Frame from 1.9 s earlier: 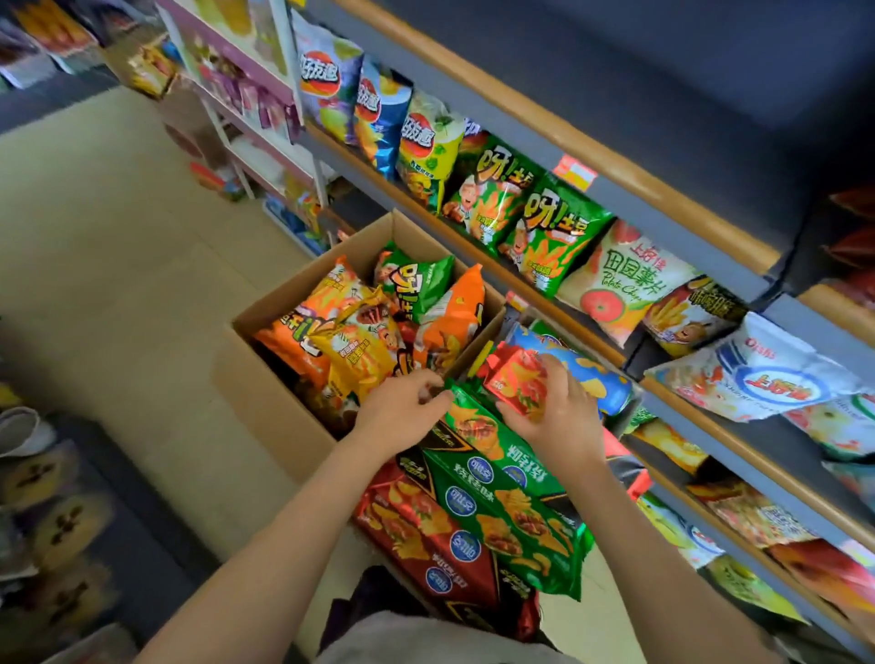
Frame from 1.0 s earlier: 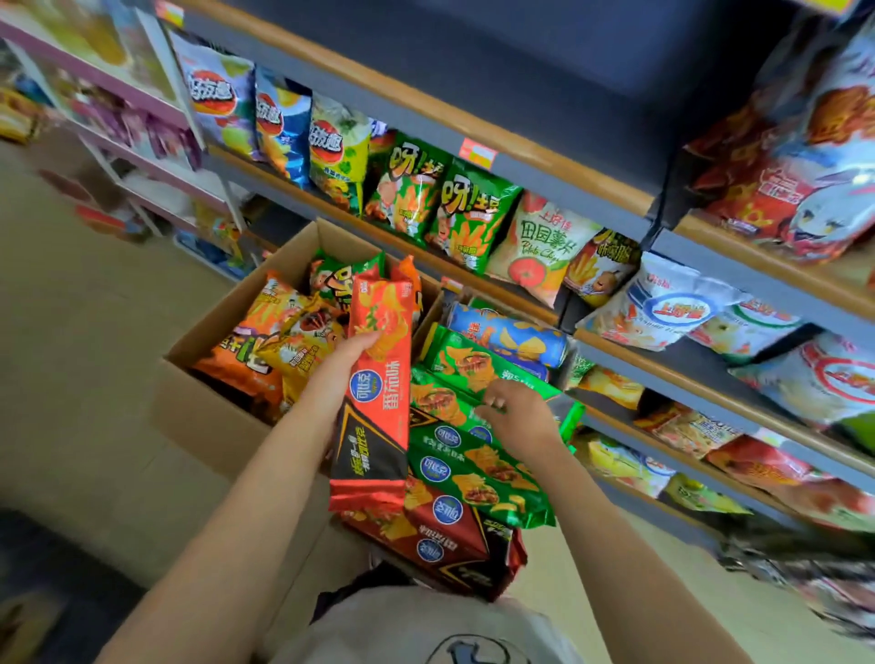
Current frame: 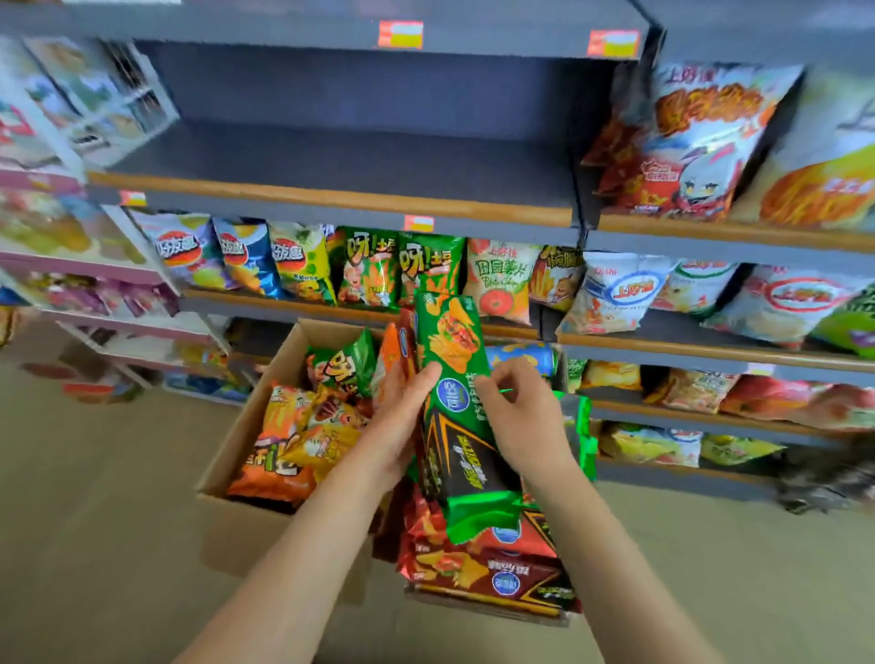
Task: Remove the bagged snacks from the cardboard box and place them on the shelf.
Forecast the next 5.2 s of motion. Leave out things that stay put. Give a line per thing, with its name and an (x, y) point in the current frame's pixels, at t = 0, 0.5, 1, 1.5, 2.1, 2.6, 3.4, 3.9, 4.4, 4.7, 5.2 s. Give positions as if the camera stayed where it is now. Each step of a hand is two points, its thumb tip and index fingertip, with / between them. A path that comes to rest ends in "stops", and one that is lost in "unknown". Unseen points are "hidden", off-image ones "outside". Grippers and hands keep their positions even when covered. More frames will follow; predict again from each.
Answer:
long red tomato chip pack: (409, 376) (257, 288) (122, 210) hidden hidden hidden hidden hidden hidden (183, 115) (183, 115)
long green barbecue chip pack: (459, 408) (150, 327) (85, 116) (160, 107) (181, 107) (159, 119) stops
long green barbecue chip pack: (571, 413) (571, 413) (571, 413) (571, 413) (571, 413) (571, 413) (467, 366) (439, 352) (232, 233) (103, 181) (107, 244)
long green barbecue chip pack: (520, 500) (520, 500) (520, 500) (520, 500) (520, 500) (520, 500) (503, 485) (505, 439) (447, 385) (323, 374) (331, 353)
left hand: (446, 360)/(424, 355) (140, 290)/(190, 310) (92, 133)/(102, 135) (158, 107)/(169, 103) (184, 111)/(189, 100) (189, 179)/(195, 178) (484, 388)/(481, 370) (454, 380)/(439, 372) (354, 291)/(354, 277) (295, 278)/(304, 275) (273, 269)/(300, 293)
right hand: (479, 375)/(490, 389) (106, 331)/(145, 335) (80, 137)/(109, 149) (157, 114)/(172, 113) (170, 113)/(188, 102) (229, 203)/(223, 200) (485, 458)/(468, 478) (495, 446)/(489, 471) (415, 347)/(420, 343) (283, 329)/(300, 323) (300, 311)/(296, 314)

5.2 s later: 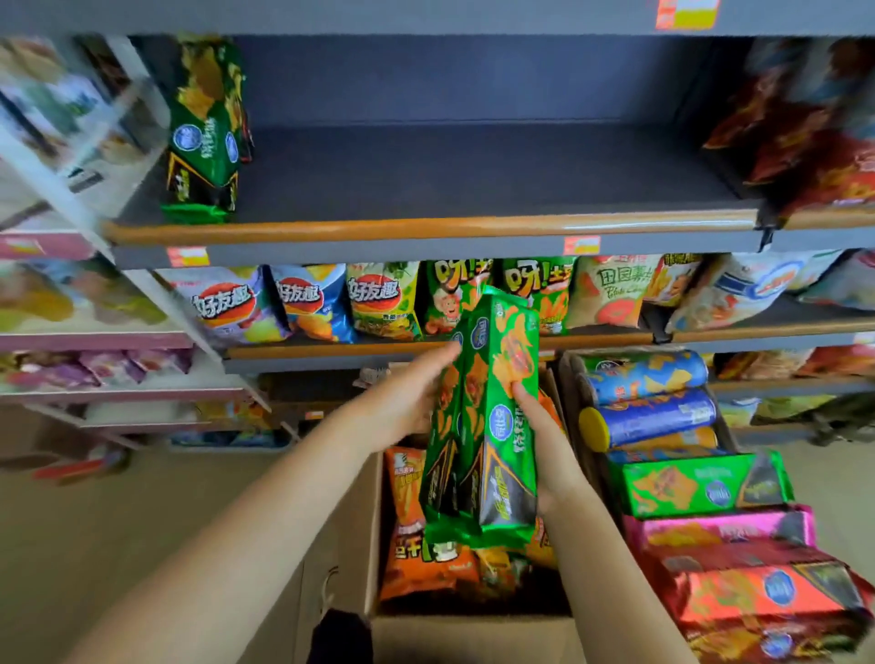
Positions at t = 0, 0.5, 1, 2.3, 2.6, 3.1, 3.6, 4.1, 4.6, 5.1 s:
long green barbecue chip pack: (500, 418) (97, 214) outside (40, 89) (16, 81) (33, 86) (43, 92) (20, 89) (5, 87) (77, 75)
left hand: (468, 343)/(468, 357) (236, 231)/(278, 239) (141, 106)/(162, 99) (174, 129)/(179, 104) (170, 165)/(180, 128) (175, 142)/(182, 115) (139, 64)/(206, 106) (156, 114)/(178, 116) (152, 107)/(166, 114) (223, 108)/(248, 127)
right hand: (507, 389)/(483, 388) (243, 269)/(260, 256) (146, 98)/(167, 119) (164, 117)/(203, 119) (151, 153)/(191, 132) (133, 110)/(214, 106) (153, 71)/(180, 112) (147, 158)/(194, 140) (122, 165)/(174, 135) (215, 131)/(234, 127)

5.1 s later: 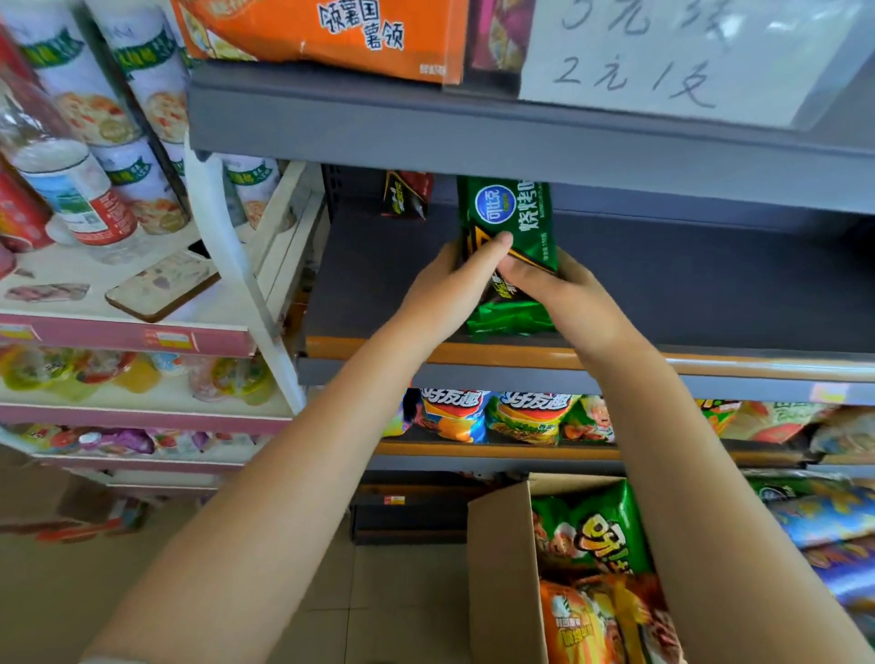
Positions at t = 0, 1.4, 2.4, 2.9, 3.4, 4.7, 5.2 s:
long green barbecue chip pack: (509, 246) (474, 240) (410, 239) (409, 231) (393, 226) hidden hidden
left hand: (508, 230)/(490, 237) (466, 247)/(466, 195) (408, 217)/(379, 196) (402, 180)/(395, 190) (376, 194)/(377, 194) (679, 607)/(645, 583) outside
right hand: (496, 257)/(493, 243) (459, 231)/(468, 214) (397, 248)/(400, 223) (373, 247)/(401, 209) (359, 247)/(401, 192) (683, 657)/(681, 646) outside

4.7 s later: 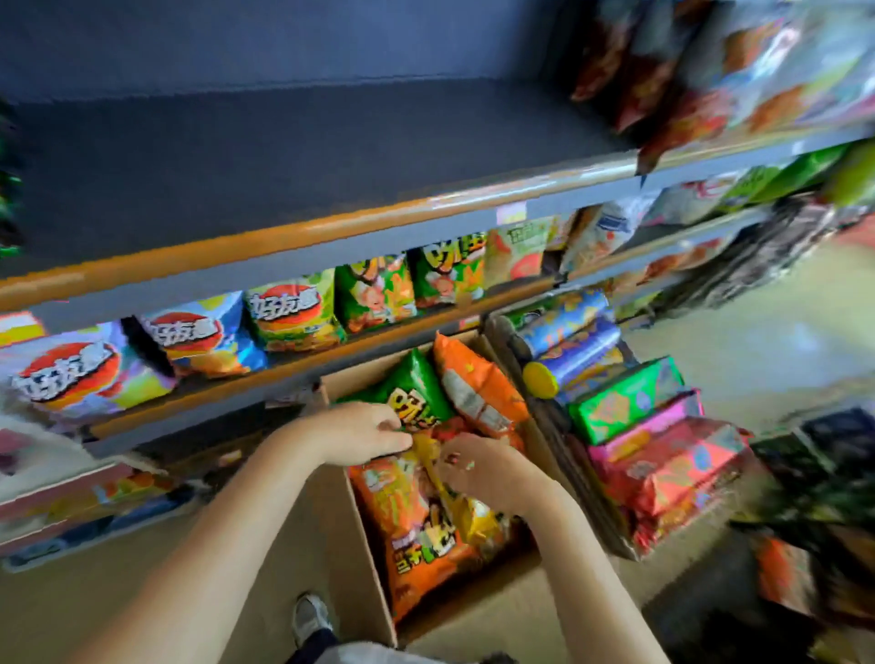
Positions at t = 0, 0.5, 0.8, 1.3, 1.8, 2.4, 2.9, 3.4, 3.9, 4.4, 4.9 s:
long green barbecue chip pack: (629, 400) (629, 400) (632, 394) (633, 385) (591, 384) (579, 375) (580, 439) (293, 282) hidden hidden hidden
long red tomato chip pack: (686, 463) (686, 463) (694, 456) (679, 426) (647, 394) (706, 361) (582, 297) (238, 137) (106, 101) (40, 73) (25, 81)
left hand: (415, 433)/(404, 426) (628, 408)/(610, 377) (619, 409)/(586, 379) (630, 394)/(596, 378) (597, 410)/(573, 389) (594, 388)/(537, 362) (622, 340)/(501, 296) (207, 135)/(267, 165) (120, 111)/(78, 76) (83, 126)/(50, 97) (151, 139)/(156, 137)
right hand: (434, 468)/(444, 460) (722, 439)/(746, 449) (684, 444)/(704, 462) (652, 428)/(676, 412) (624, 400)/(675, 380) (698, 373)/(692, 389) (585, 320)/(571, 324) (245, 192)/(247, 183) (123, 142)/(121, 99) (86, 118)/(88, 52) (239, 136)/(214, 139)

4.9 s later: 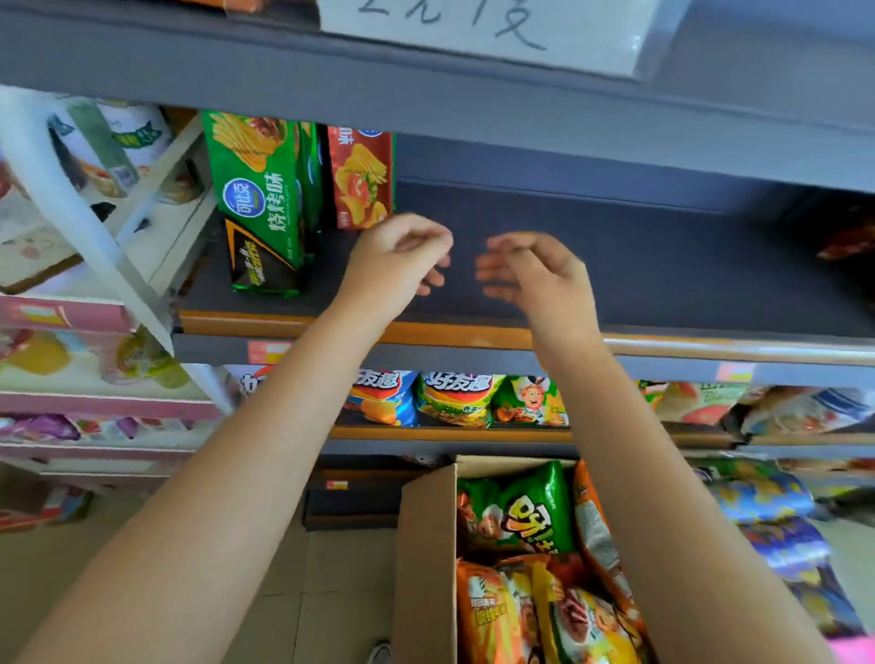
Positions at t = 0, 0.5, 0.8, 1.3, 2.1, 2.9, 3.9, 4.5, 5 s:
long green barbecue chip pack: (257, 203) (257, 203) (257, 203) (257, 203) (257, 203) (257, 203) (279, 192) (280, 192) (271, 220)
long red tomato chip pack: outside outside outside outside (778, 502) (379, 228) (364, 205) (361, 204) (348, 225)
left hand: (443, 240)/(449, 240) outside outside/(800, 636) outside (836, 581)/(715, 446) (362, 173)/(364, 163) (312, 195)/(254, 162) (315, 213)/(256, 187) (477, 434)/(487, 434)
right hand: (511, 251)/(492, 250) outside outside outside (765, 472)/(740, 423) (372, 228)/(389, 192) (323, 179)/(362, 167) (322, 199)/(377, 190) (545, 461)/(530, 475)

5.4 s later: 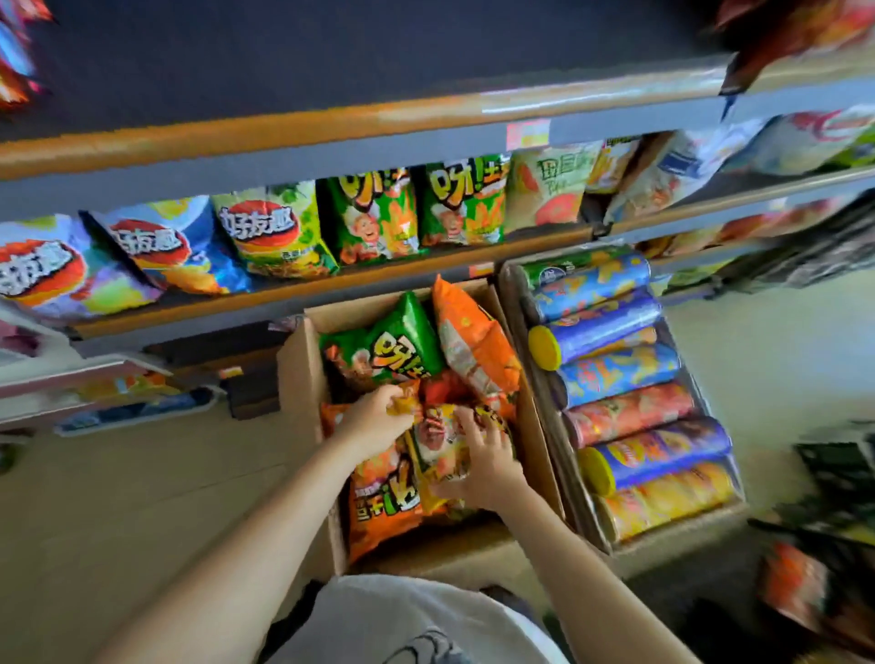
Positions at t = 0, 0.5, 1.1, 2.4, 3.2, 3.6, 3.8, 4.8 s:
yellow potato snack bag: (451, 452) (451, 452) (390, 404) outside outside stops
orange potato snack bag: (474, 340) (474, 340) (474, 340) (474, 340) (475, 336) (454, 351) (441, 340) (264, 430)
orange potato snack bag: (379, 486) (379, 486) (379, 486) (379, 486) (379, 486) (379, 486) (379, 486) (385, 461)
left hand: (415, 413)/(405, 392) (454, 408)/(404, 389) (348, 462)/(331, 426) outside (359, 335)/(369, 344) (395, 390)/(395, 363) (418, 432)/(392, 332) (246, 407)/(249, 420)
right hand: (428, 490)/(462, 410) (467, 433)/(476, 412) (390, 395)/(386, 402) outside (457, 401)/(492, 355) (482, 332)/(491, 315) (494, 316)/(484, 317) (419, 432)/(349, 439)

